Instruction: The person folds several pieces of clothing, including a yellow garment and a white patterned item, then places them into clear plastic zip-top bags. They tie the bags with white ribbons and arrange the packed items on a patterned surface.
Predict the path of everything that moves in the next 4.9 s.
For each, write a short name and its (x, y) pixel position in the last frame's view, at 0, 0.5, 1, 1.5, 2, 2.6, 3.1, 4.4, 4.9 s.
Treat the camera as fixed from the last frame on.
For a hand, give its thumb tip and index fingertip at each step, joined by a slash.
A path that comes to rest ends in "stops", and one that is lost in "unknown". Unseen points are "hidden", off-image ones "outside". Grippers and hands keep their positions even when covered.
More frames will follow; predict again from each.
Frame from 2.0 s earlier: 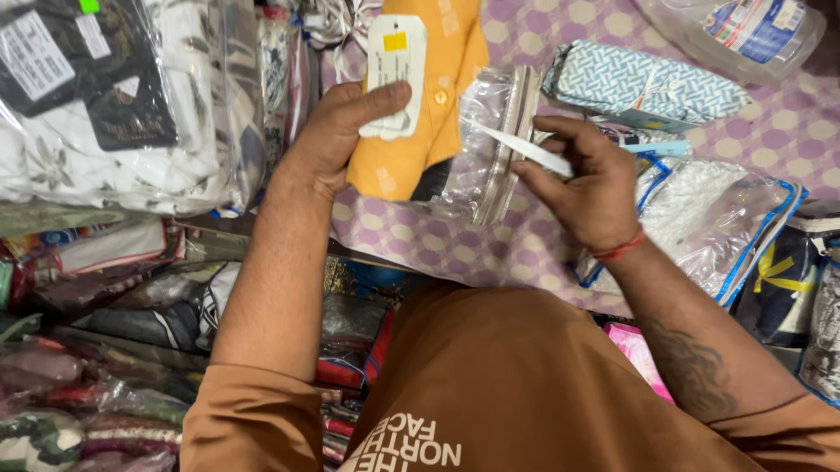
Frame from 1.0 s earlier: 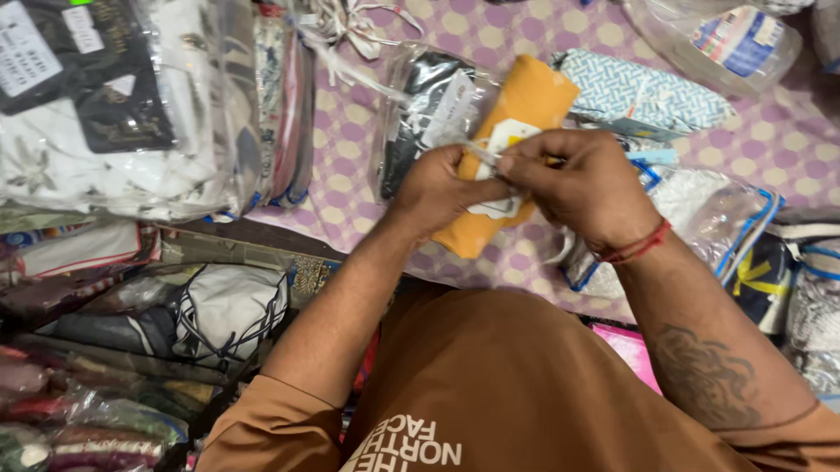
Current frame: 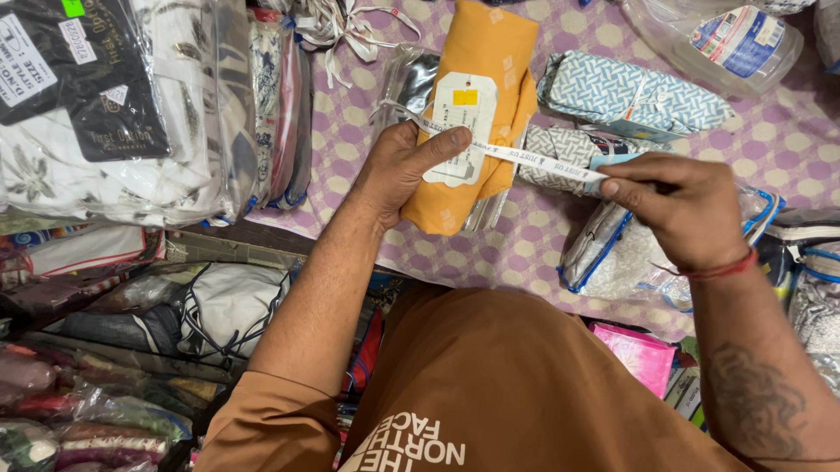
rolled yellow garment with tag: (472, 118) (453, 102) (474, 162) (470, 167) (477, 186) (475, 192) (472, 190) (467, 199) (469, 203)
white ribbon: (512, 155) (486, 175) (502, 99) (521, 131) (471, 204) (472, 227) (480, 239) (472, 208) (474, 194)
left hand: (461, 135)/(467, 131) (446, 163)/(447, 106) (460, 173)/(491, 160) (456, 187)/(475, 167) (460, 204)/(470, 181) (459, 223)/(474, 188) (462, 239)/(475, 213) (468, 215)/(462, 205) (451, 222)/(460, 220)
right hand: (609, 192)/(610, 173) (618, 195)/(624, 186) (541, 76)/(538, 67) (578, 124)/(577, 124) (484, 249)/(472, 234) (463, 245)/(458, 243) (493, 219)/(497, 228) (484, 223)/(481, 209) (484, 188)/(503, 173)

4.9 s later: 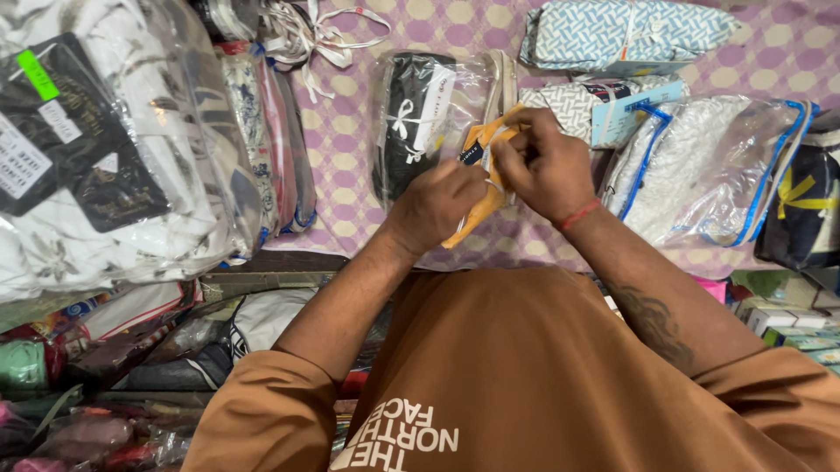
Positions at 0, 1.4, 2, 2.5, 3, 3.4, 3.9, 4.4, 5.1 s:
rolled yellow garment with tag: (486, 168) (509, 142) (516, 137) (490, 144) (483, 137) stops
white ribbon: (488, 157) (503, 145) (523, 150) (510, 154) (513, 126) (499, 153) (490, 161) (483, 140) (493, 138)
left hand: (473, 190)/(480, 186) (481, 145)/(470, 148) (508, 156)/(491, 156) (501, 169)/(503, 160) (496, 149)/(497, 140) (479, 150)/(486, 144) (482, 175)/(484, 168) (477, 132)/(459, 120) (476, 135)/(471, 96)
right hand: (498, 149)/(513, 128) (550, 136)/(551, 133) (575, 143)/(552, 145) (559, 146)/(553, 150) (538, 98)/(530, 101) (514, 161)/(506, 126) (500, 154)/(495, 137) (484, 142)/(485, 123) (518, 155)/(509, 142)

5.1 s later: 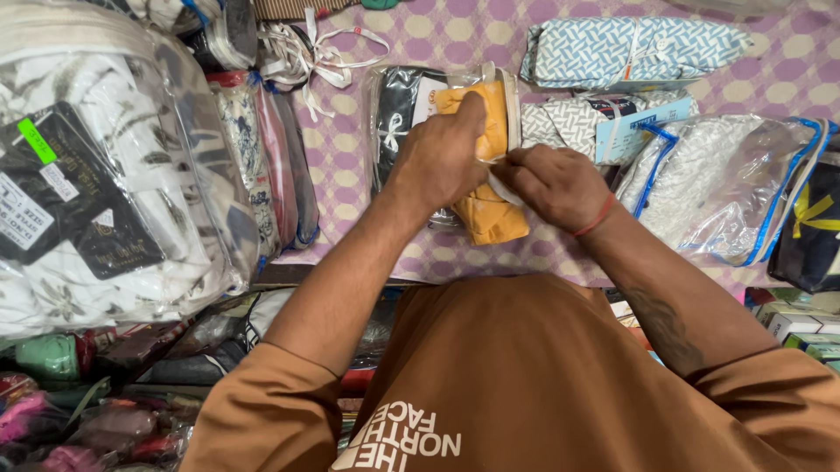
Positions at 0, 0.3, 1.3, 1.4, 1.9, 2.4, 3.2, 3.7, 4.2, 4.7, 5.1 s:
rolled yellow garment with tag: (482, 160) (485, 152) (546, 133) (541, 133) (547, 130) (543, 150) (558, 157) (564, 152) (555, 158) (531, 162) (517, 148)
white ribbon: (491, 165) (489, 160) (528, 173) (524, 171) (530, 167) (525, 188) (554, 187) (542, 178) (529, 193) (514, 188) (504, 171)
left hand: (473, 161)/(467, 125) (449, 140)/(438, 130) (545, 217)/(494, 146) (546, 216)/(492, 147) (540, 212)/(497, 155) (554, 214)/(507, 163) (541, 191)/(523, 175) (525, 186)/(520, 144) (535, 243)/(536, 128) (527, 222)/(506, 115) (517, 204)/(501, 113)
right hand: (516, 182)/(507, 170) (480, 207)/(518, 143) (553, 172)/(550, 101) (547, 180)/(550, 101) (555, 190)/(552, 102) (556, 187)/(551, 110) (585, 175)/(568, 123) (586, 174)/(576, 111) (563, 193)/(574, 114) (560, 183)/(648, 97) (529, 181)/(534, 176)

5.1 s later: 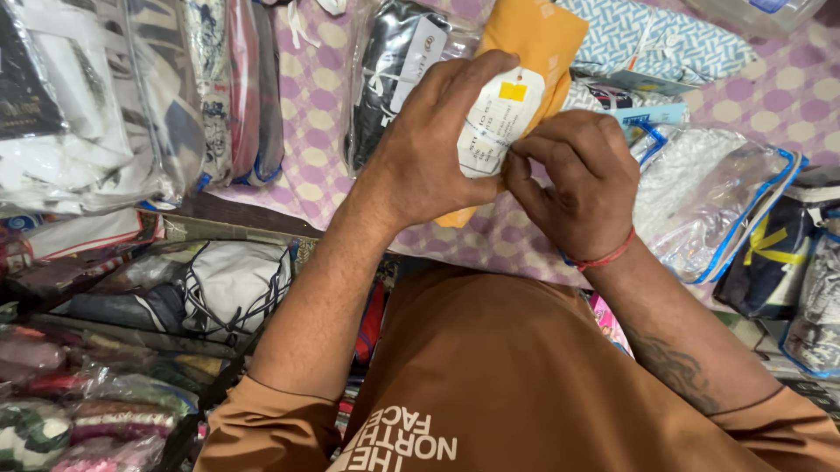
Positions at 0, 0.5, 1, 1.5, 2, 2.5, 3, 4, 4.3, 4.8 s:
rolled yellow garment with tag: (512, 108) (515, 112) (636, 111) (524, 188) (477, 198) (497, 162) (497, 162) (459, 197) (455, 137) (428, 101)
white ribbon: (491, 138) (510, 130) (634, 109) (529, 198) hidden hidden hidden (458, 205) (467, 144) (448, 109)
clear zip bag with white trim: (413, 72) (413, 72) (437, 101) (423, 109) (426, 113) (406, 115) (410, 116) (396, 96) (403, 102) (391, 86)
rolled black garment with bow: (394, 79) (394, 79) (394, 79) (392, 100) (396, 75) (369, 92) (365, 55) (353, 66) (352, 74) (341, 80)
left hand: (497, 179)/(502, 65) (496, 187)/(484, 42) (492, 155)/(450, 110) (430, 169)/(425, 148) (387, 75)/(362, 43) (350, 70)/(339, 43) (386, 89)/(378, 38) (432, 148)/(387, 68) (430, 154)/(398, 77) (415, 189)/(361, 139)
right hand: (515, 156)/(522, 148) (577, 123)/(600, 95) (680, 138)/(606, 97) (523, 193)/(529, 126) (484, 162)/(476, 141) (419, 98)/(421, 97) (379, 80)/(402, 62) (459, 216)/(473, 145) (451, 143)/(461, 115) (439, 120)/(435, 87)

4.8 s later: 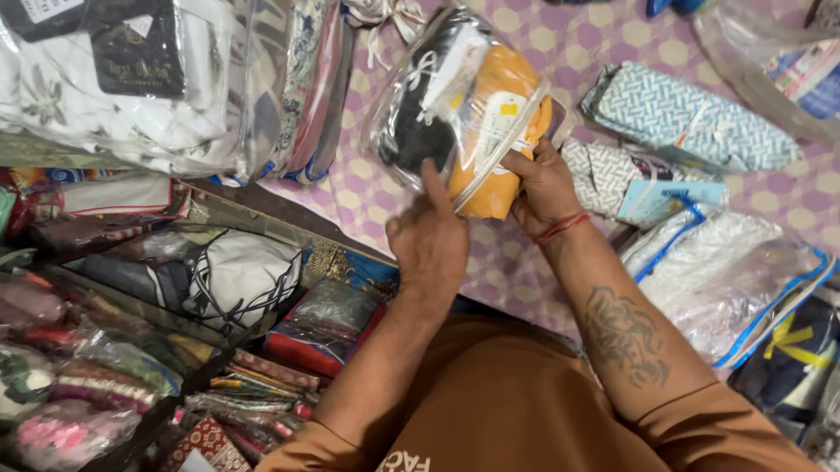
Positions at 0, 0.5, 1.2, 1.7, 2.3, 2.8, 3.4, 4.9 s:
rolled yellow garment with tag: (499, 134) (491, 104) (501, 103) (518, 120) (490, 133) (451, 85) (509, 60) (509, 60)
white ribbon: (514, 144) (480, 129) (496, 145) (519, 162) (477, 159) (475, 147) (471, 130) (471, 130)
clear zip bag with white trim: (466, 111) (472, 87) (490, 61) (483, 69) (493, 93) (463, 71) (466, 79) (466, 79)
rolled black garment with bow: (427, 98) (426, 95) (441, 99) (435, 120) (439, 97) (398, 82) (419, 84) (419, 84)
clear zip bag with blue trim: (722, 282) (722, 282) (722, 282) (722, 282) (722, 282) (722, 282) (740, 299) (741, 286)
white-grey patterned shirt with black buttons: (696, 269) (696, 269) (696, 269) (696, 269) (696, 269) (696, 269) (714, 279) outside
left hand: (463, 213)/(424, 155) (477, 204)/(445, 137) (463, 102)/(425, 92) (433, 120)/(440, 80) (484, 90)/(485, 53) (523, 145)/(535, 75) (660, 326)/(633, 279) (618, 176)/(590, 117)
right hand: (503, 152)/(504, 120) (485, 189)/(504, 103) (492, 170)/(516, 121) (509, 159)/(544, 112) (525, 152)/(539, 146) (445, 176)/(447, 144) (701, 300)/(738, 300) outside

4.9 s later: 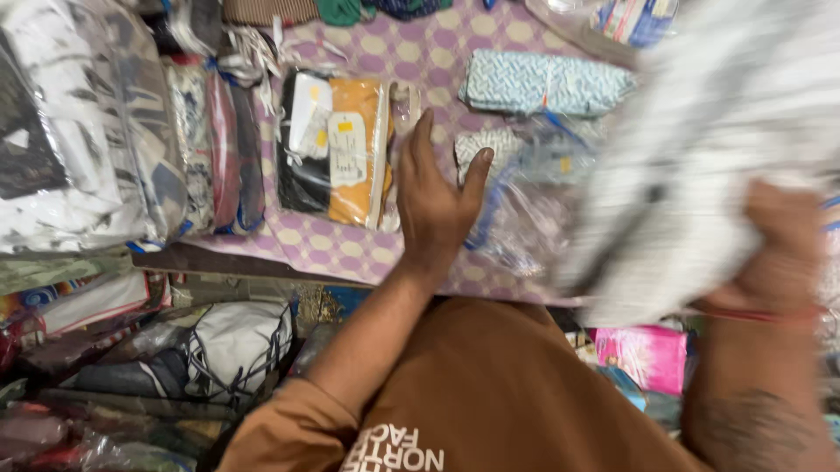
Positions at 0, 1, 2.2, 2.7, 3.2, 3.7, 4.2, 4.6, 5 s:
white-grey patterned shirt with black buttons: (709, 170) (371, 160) (359, 156) (383, 151) (393, 150) (308, 172) (336, 158) (329, 147) (314, 140)
left hand: (468, 155)/(426, 117) (352, 179)/(352, 133) (371, 168)/(368, 159) (390, 156)/(363, 117) (381, 161)/(364, 123) (374, 177)/(392, 158) (342, 138)/(315, 118) (373, 235)/(375, 212) (360, 183)/(348, 170)
right hand: (697, 195)/(692, 142) (469, 191)/(489, 147) (442, 190)/(466, 159) (427, 198)/(381, 168) (454, 192)/(429, 174) (410, 269)/(443, 190) (420, 147)/(427, 120) (454, 215)/(424, 193) (418, 212)/(388, 187)

